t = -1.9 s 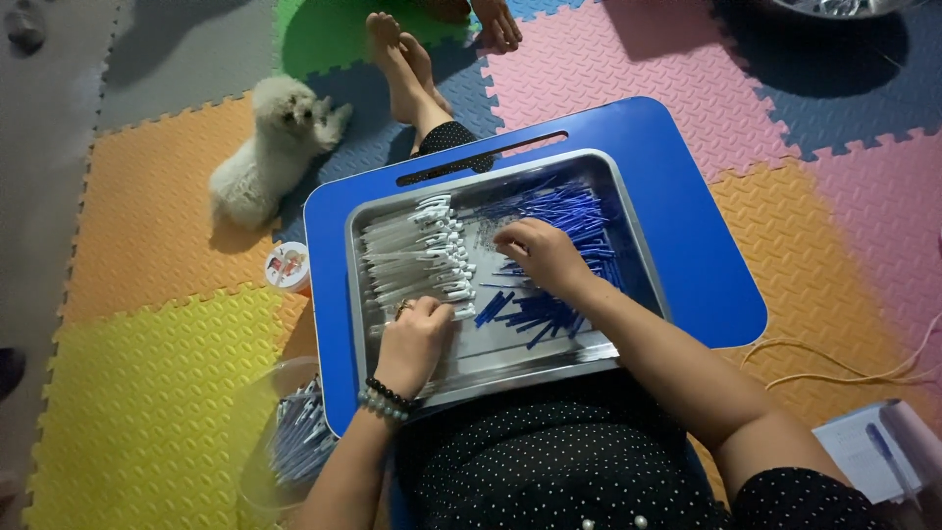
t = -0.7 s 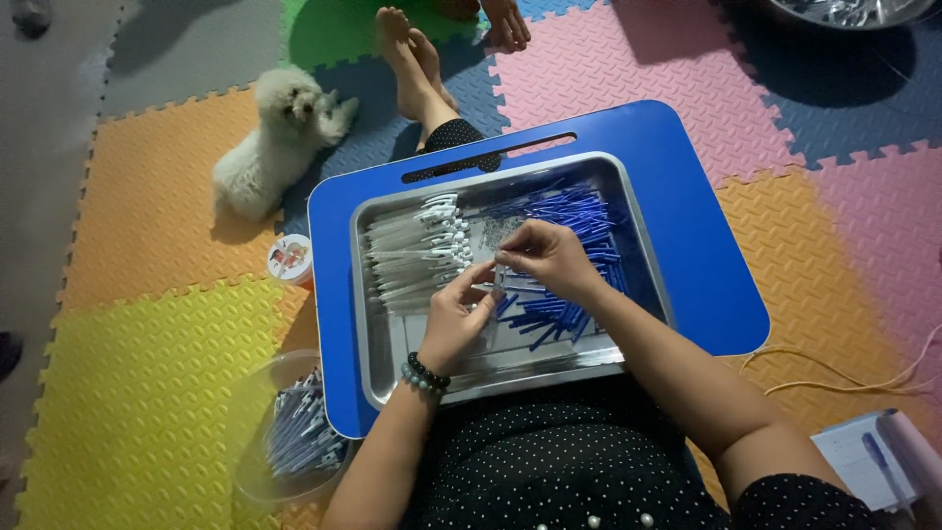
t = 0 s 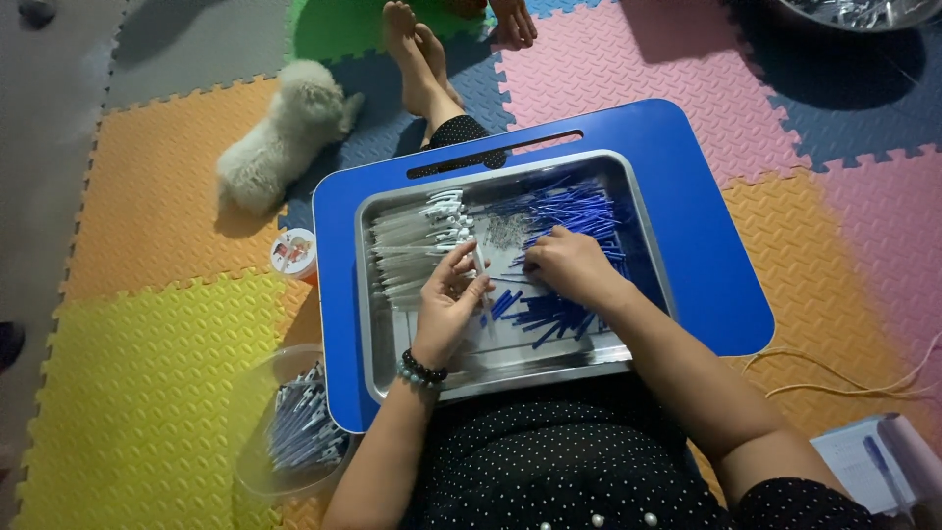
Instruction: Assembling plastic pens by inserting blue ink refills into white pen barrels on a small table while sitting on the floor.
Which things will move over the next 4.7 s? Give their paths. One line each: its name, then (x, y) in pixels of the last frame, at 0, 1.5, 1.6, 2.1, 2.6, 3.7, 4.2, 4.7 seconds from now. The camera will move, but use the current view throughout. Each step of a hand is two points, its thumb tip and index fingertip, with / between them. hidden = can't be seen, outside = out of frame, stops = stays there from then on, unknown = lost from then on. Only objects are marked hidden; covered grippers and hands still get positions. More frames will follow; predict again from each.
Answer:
white and clear pen barrel: (481, 278) (478, 281) (477, 282) (495, 304) (486, 294) (495, 302) stops
short blue pen plunger: hidden hidden hidden hidden hidden (508, 262) (512, 244) (511, 240)
left hand: (483, 278)/(471, 239) (476, 279)/(470, 241) (476, 281)/(472, 242) (497, 298)/(502, 260) (488, 293)/(486, 250) (499, 301)/(500, 261) stops
right hand: (533, 277)/(533, 265) (529, 234)/(521, 231) (526, 235)/(518, 233) (515, 242)/(506, 245) (535, 265)/(537, 260) (517, 255)/(514, 252) (508, 267)/(506, 229) (506, 263)/(505, 223)

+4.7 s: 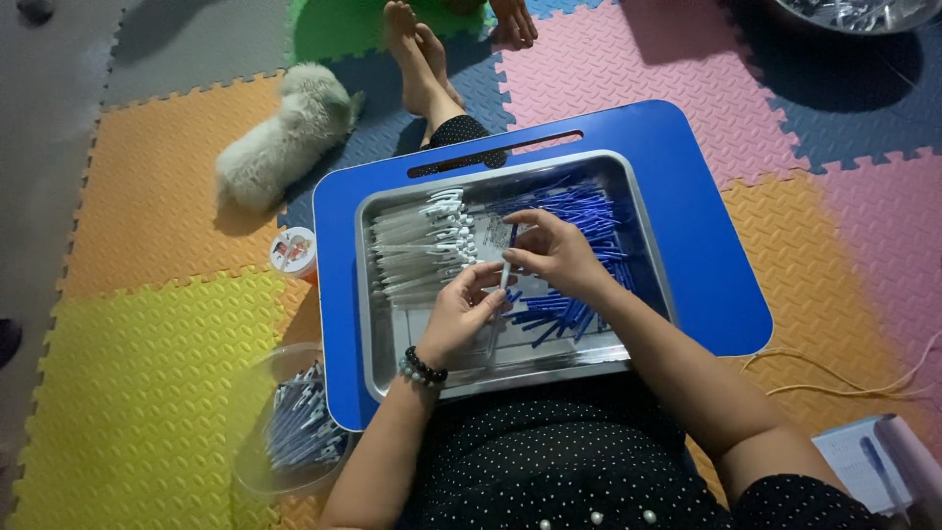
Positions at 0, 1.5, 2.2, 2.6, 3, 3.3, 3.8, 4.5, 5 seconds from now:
white and clear pen barrel: (500, 294) (500, 273) (502, 273) (504, 269) (502, 272) (501, 270) (272, 370) hidden hidden
left hand: (504, 293)/(503, 264) (495, 285)/(499, 273) (496, 285)/(498, 273) (498, 283)/(501, 271) (494, 280)/(502, 273) (491, 280)/(496, 269) (278, 393)/(275, 385) (417, 261)/(441, 235) (493, 275)/(495, 257)
right hand: (508, 259)/(507, 219) (526, 232)/(522, 233) (522, 235)/(521, 240) (523, 231)/(519, 238) (523, 233)/(520, 237) (523, 231)/(515, 231) (518, 237)/(513, 232) (514, 244)/(520, 237) (518, 227)/(521, 216)

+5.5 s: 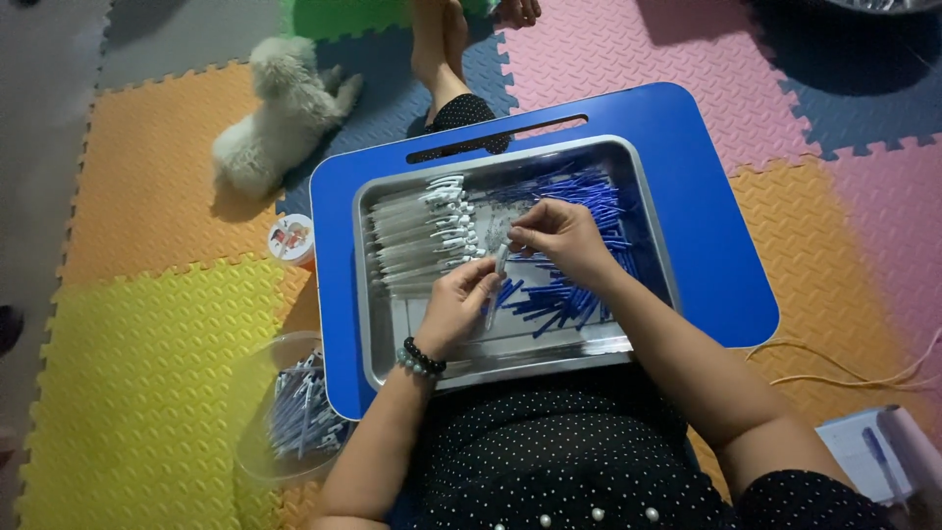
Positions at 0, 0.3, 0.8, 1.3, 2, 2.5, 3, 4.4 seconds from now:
white and clear pen barrel: (497, 277) (497, 281) (484, 272) (484, 276) (497, 297) (501, 307) (493, 288) (496, 296)
left hand: (497, 278)/(500, 263) (503, 283)/(505, 268) (484, 273)/(483, 253) (488, 282)/(479, 238) (499, 298)/(501, 258) (505, 310)/(513, 274) (492, 285)/(491, 240) (497, 296)/(500, 257)
right hand: (512, 235)/(516, 226) (512, 249)/(514, 240) (548, 269)/(550, 262) (535, 262)/(536, 253) (520, 252)/(522, 249) (518, 267)/(520, 267) (545, 217)/(540, 201) (518, 258)/(516, 253)

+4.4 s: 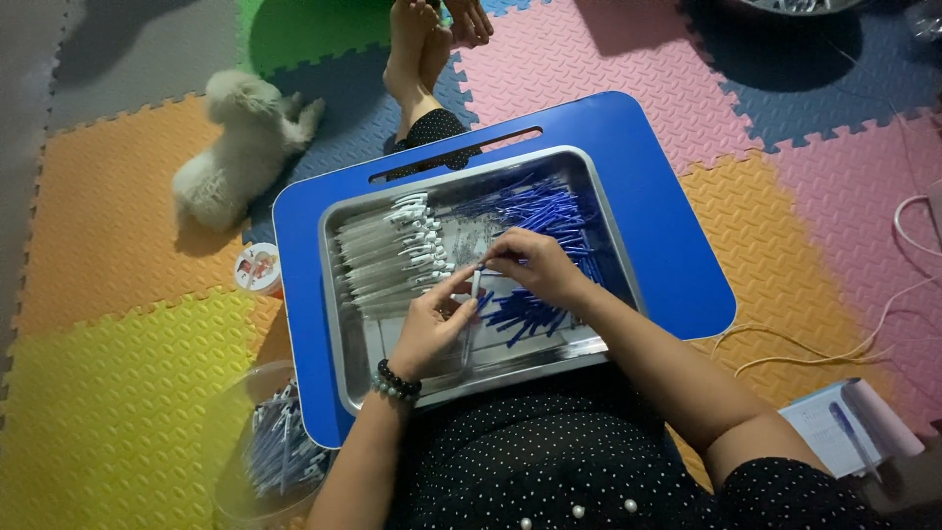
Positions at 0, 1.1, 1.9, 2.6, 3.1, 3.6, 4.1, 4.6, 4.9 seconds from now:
white and clear pen barrel: (473, 305) (478, 292) (487, 274) (485, 276) (485, 276) (343, 303) hidden hidden hidden
short blue pen plunger: (481, 265) (491, 245) (500, 239) hidden hidden hidden hidden hidden hidden
left hand: (474, 304)/(474, 266) (481, 301)/(484, 286) (478, 298)/(485, 285) (473, 296)/(480, 283) (475, 297)/(482, 283) (366, 306)/(363, 281) (259, 443)/(251, 444) (385, 306)/(398, 278) (393, 302)/(413, 275)
right hand: (491, 266)/(488, 261) (489, 266)/(481, 232) (508, 228)/(503, 233) (501, 238)/(499, 247) (499, 237)/(498, 248) (498, 241)/(494, 236) (478, 269)/(468, 261) (480, 270)/(481, 267) (481, 264)/(477, 261)

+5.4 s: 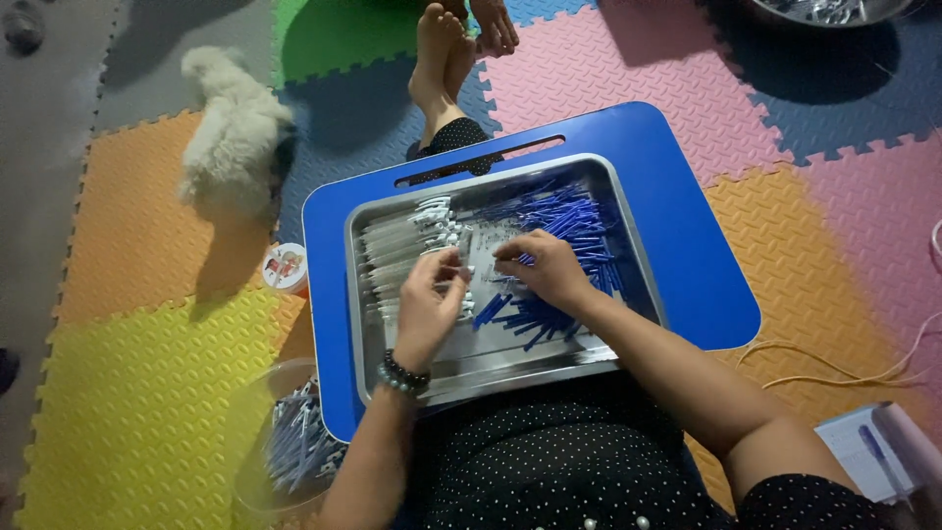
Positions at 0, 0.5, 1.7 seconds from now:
white and clear pen barrel: (464, 258) (480, 285) (482, 287)
left hand: (463, 274)/(461, 250) (491, 287)/(480, 271) (485, 293)/(484, 274)
right hand: (497, 267)/(499, 259) (499, 268)/(496, 260) (497, 286)/(493, 281)

